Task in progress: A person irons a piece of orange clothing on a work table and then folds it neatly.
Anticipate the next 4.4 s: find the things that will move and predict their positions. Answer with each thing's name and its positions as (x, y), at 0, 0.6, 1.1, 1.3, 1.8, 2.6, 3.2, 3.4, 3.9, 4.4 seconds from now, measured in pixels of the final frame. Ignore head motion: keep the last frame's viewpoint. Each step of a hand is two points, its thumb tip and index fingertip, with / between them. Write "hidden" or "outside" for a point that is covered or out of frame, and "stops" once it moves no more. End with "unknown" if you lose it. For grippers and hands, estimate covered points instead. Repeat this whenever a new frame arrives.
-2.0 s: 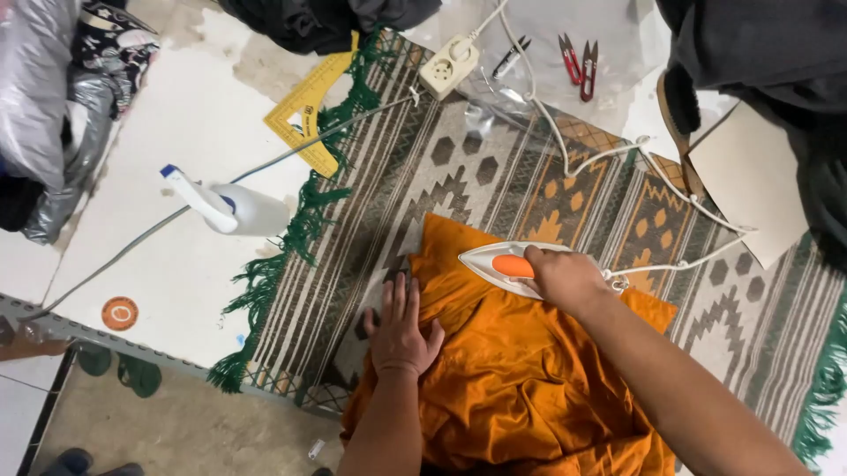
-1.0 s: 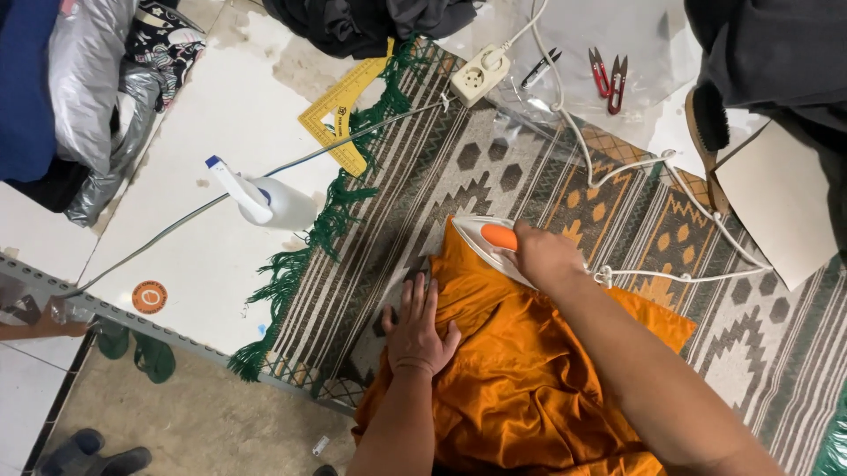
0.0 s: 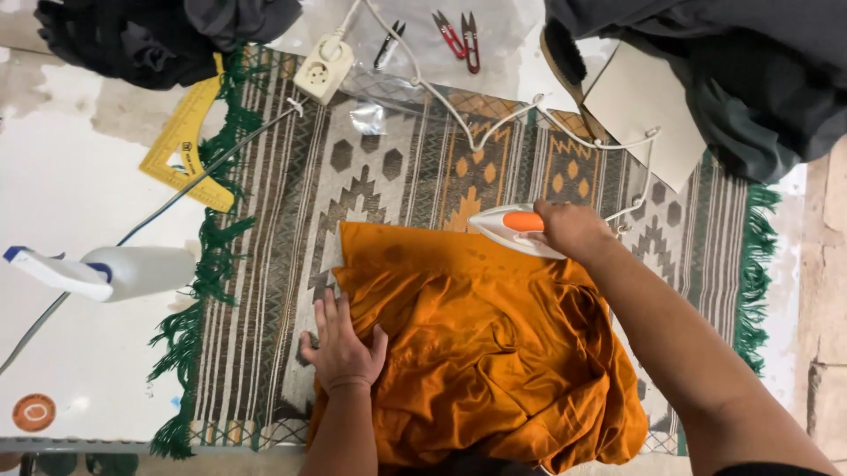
white and orange iron: (533, 230) (592, 264) (586, 243) (590, 247) (603, 254) stops
left hand: (378, 327)/(346, 297) (369, 318)/(331, 293) (600, 376)/(586, 338) (612, 344)/(600, 312) (581, 352)/(569, 335) (568, 416)/(542, 385) (532, 447)/(519, 443) (531, 432)/(517, 447) (544, 415)/(540, 378) (509, 396)/(501, 392)
right hand: (528, 237)/(544, 217) (588, 281)/(604, 257) (581, 261)/(597, 247) (581, 269)/(590, 243) (612, 310)/(625, 303) (609, 394)/(618, 397) (598, 412)/(595, 417) (620, 412)/(611, 409) (609, 388)/(619, 365) (604, 392)/(602, 367)

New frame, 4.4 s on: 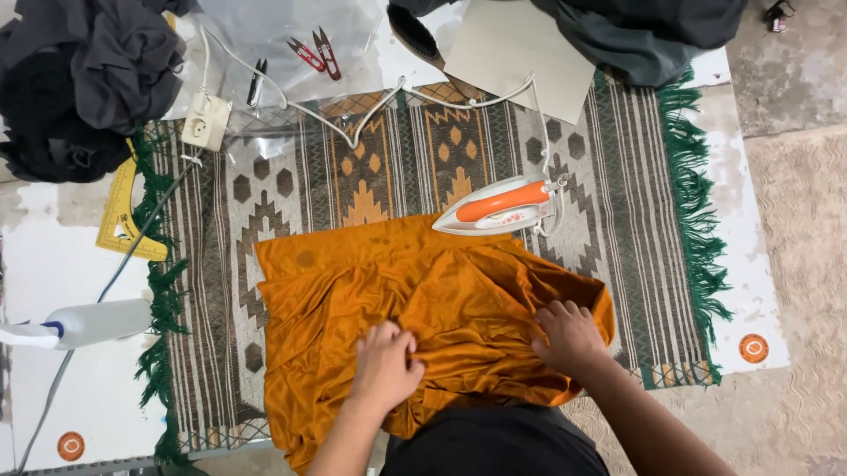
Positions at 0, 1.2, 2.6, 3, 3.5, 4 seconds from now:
white and orange iron: (498, 208) (474, 208) (483, 218) (464, 219) (445, 224) (440, 222)
left hand: (417, 359)/(410, 356) (414, 265)/(397, 242) (362, 278)/(311, 256) (361, 279)/(309, 256) (353, 282)/(311, 257) (347, 289)/(306, 257)
right hand: (535, 338)/(536, 315) (468, 234)/(475, 212) (475, 241)/(486, 218) (457, 239)/(465, 216) (438, 244)/(445, 220) (434, 247)/(443, 221)

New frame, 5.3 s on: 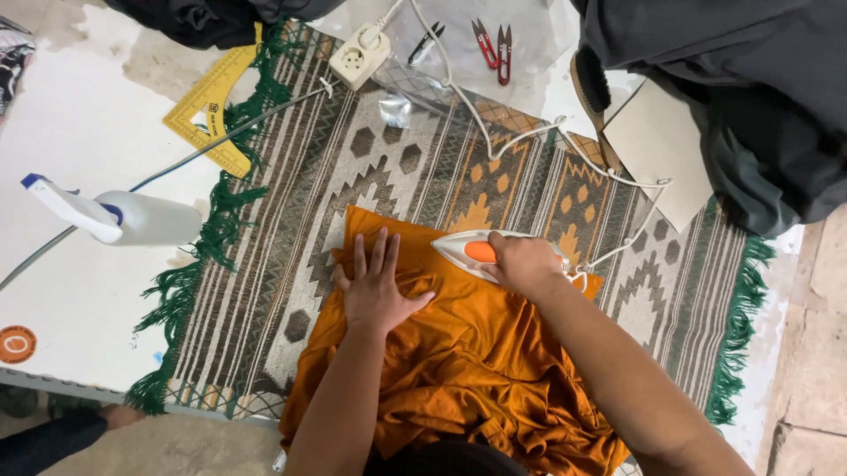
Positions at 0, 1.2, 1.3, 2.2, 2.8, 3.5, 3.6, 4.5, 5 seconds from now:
white and orange iron: (498, 255) (510, 263) (517, 263) (488, 250) (490, 259) (488, 243) (490, 254) (504, 263) (543, 275)
left hand: (430, 296)/(398, 236) (432, 297)/(394, 236) (431, 297)/(395, 236) (420, 283)/(384, 235) (418, 275)/(384, 237) (418, 280)/(380, 235) (419, 280)/(379, 235) (416, 280)/(379, 236) (414, 276)/(378, 232)
right hand: (485, 271)/(500, 251) (499, 281)/(515, 260) (503, 280)/(520, 261) (479, 270)/(487, 246) (474, 285)/(493, 263) (472, 257)/(495, 242) (476, 277)/(490, 252) (492, 285)/(506, 262) (530, 300)/(547, 278)

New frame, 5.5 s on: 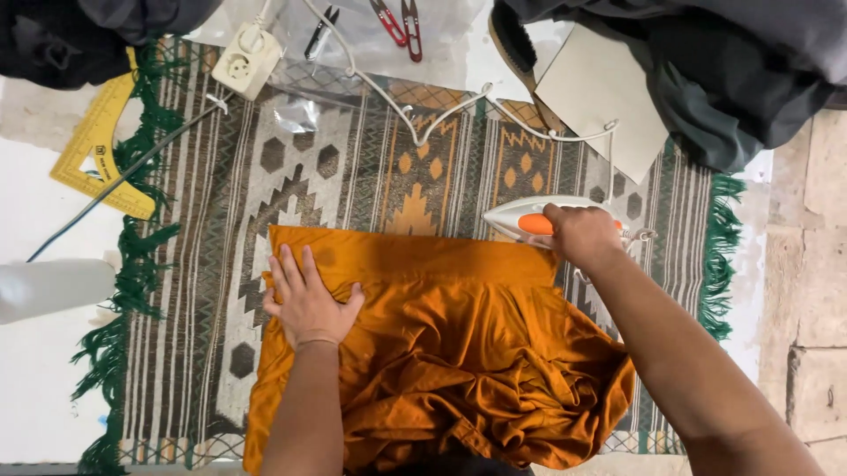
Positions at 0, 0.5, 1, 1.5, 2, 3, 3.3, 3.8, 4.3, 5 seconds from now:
white and orange iron: (551, 225) (552, 262) (607, 230) (616, 244) (595, 258) (547, 303) (546, 292) (573, 278) (514, 268) (495, 259)
left hand: (356, 289)/(305, 247) (355, 285)/(305, 248) (417, 267)/(377, 231) (534, 308)/(520, 260) (514, 299)/(482, 256) (492, 345)/(489, 342) (459, 340)/(468, 340) (463, 342)/(455, 344) (462, 344)/(446, 303) (363, 300)/(333, 264)
right hand: (535, 243)/(560, 224) (541, 282)/(556, 261) (591, 234)/(615, 221) (608, 262)/(633, 259) (576, 277)/(597, 262) (529, 304)/(554, 290) (532, 299)/(557, 287) (558, 287)/(583, 273) (497, 287)/(520, 267) (473, 270)/(502, 255)

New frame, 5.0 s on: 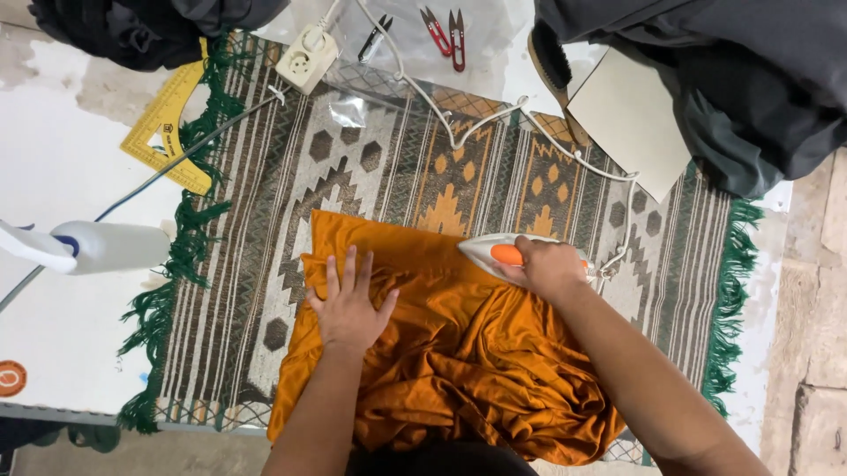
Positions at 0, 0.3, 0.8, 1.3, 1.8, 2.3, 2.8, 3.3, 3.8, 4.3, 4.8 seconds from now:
white and orange iron: (521, 262) (518, 255) (499, 253) (499, 242) (455, 240) (457, 245) (450, 247) (449, 242) (434, 235) (433, 241) (435, 243)
left hand: (394, 290)/(368, 253) (388, 296)/(364, 255) (387, 296)/(359, 253) (384, 292)/(353, 252) (384, 291)/(351, 250) (383, 291)/(349, 251) (384, 291)/(347, 252) (383, 292)/(344, 252) (379, 287)/(337, 251) (331, 238)/(323, 239) (321, 260)/(320, 244)
right hand: (500, 271)/(527, 259) (492, 277)/(527, 265) (473, 273)/(503, 261) (480, 237)/(512, 237) (435, 252)/(466, 240) (433, 270)/(459, 251) (427, 268)/(453, 250) (420, 259)/(451, 244) (408, 250)/(439, 237) (409, 262)/(437, 246) (413, 262)/(441, 245)

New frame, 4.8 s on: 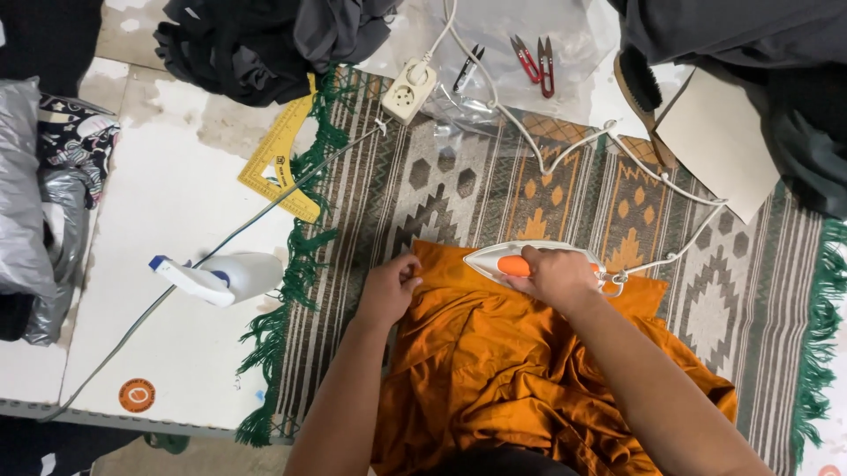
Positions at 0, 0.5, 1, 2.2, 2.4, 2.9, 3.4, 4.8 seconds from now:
white and orange iron: (531, 266) (503, 270) (501, 270) (509, 272) (498, 259) (506, 262) (503, 263) (472, 267)
left hand: (422, 282)/(420, 267) (416, 279)/(416, 255) (417, 279)/(414, 251) (416, 282)/(415, 251) (414, 281)/(413, 252) (413, 281)/(412, 252) (413, 283)/(410, 253) (410, 291)/(400, 283)
right hand: (510, 284)/(536, 267) (482, 296)/(505, 275) (481, 297)/(504, 273) (492, 294)/(515, 271) (477, 275)/(506, 255) (485, 278)/(515, 262) (483, 279)/(510, 260) (451, 288)/(478, 269)

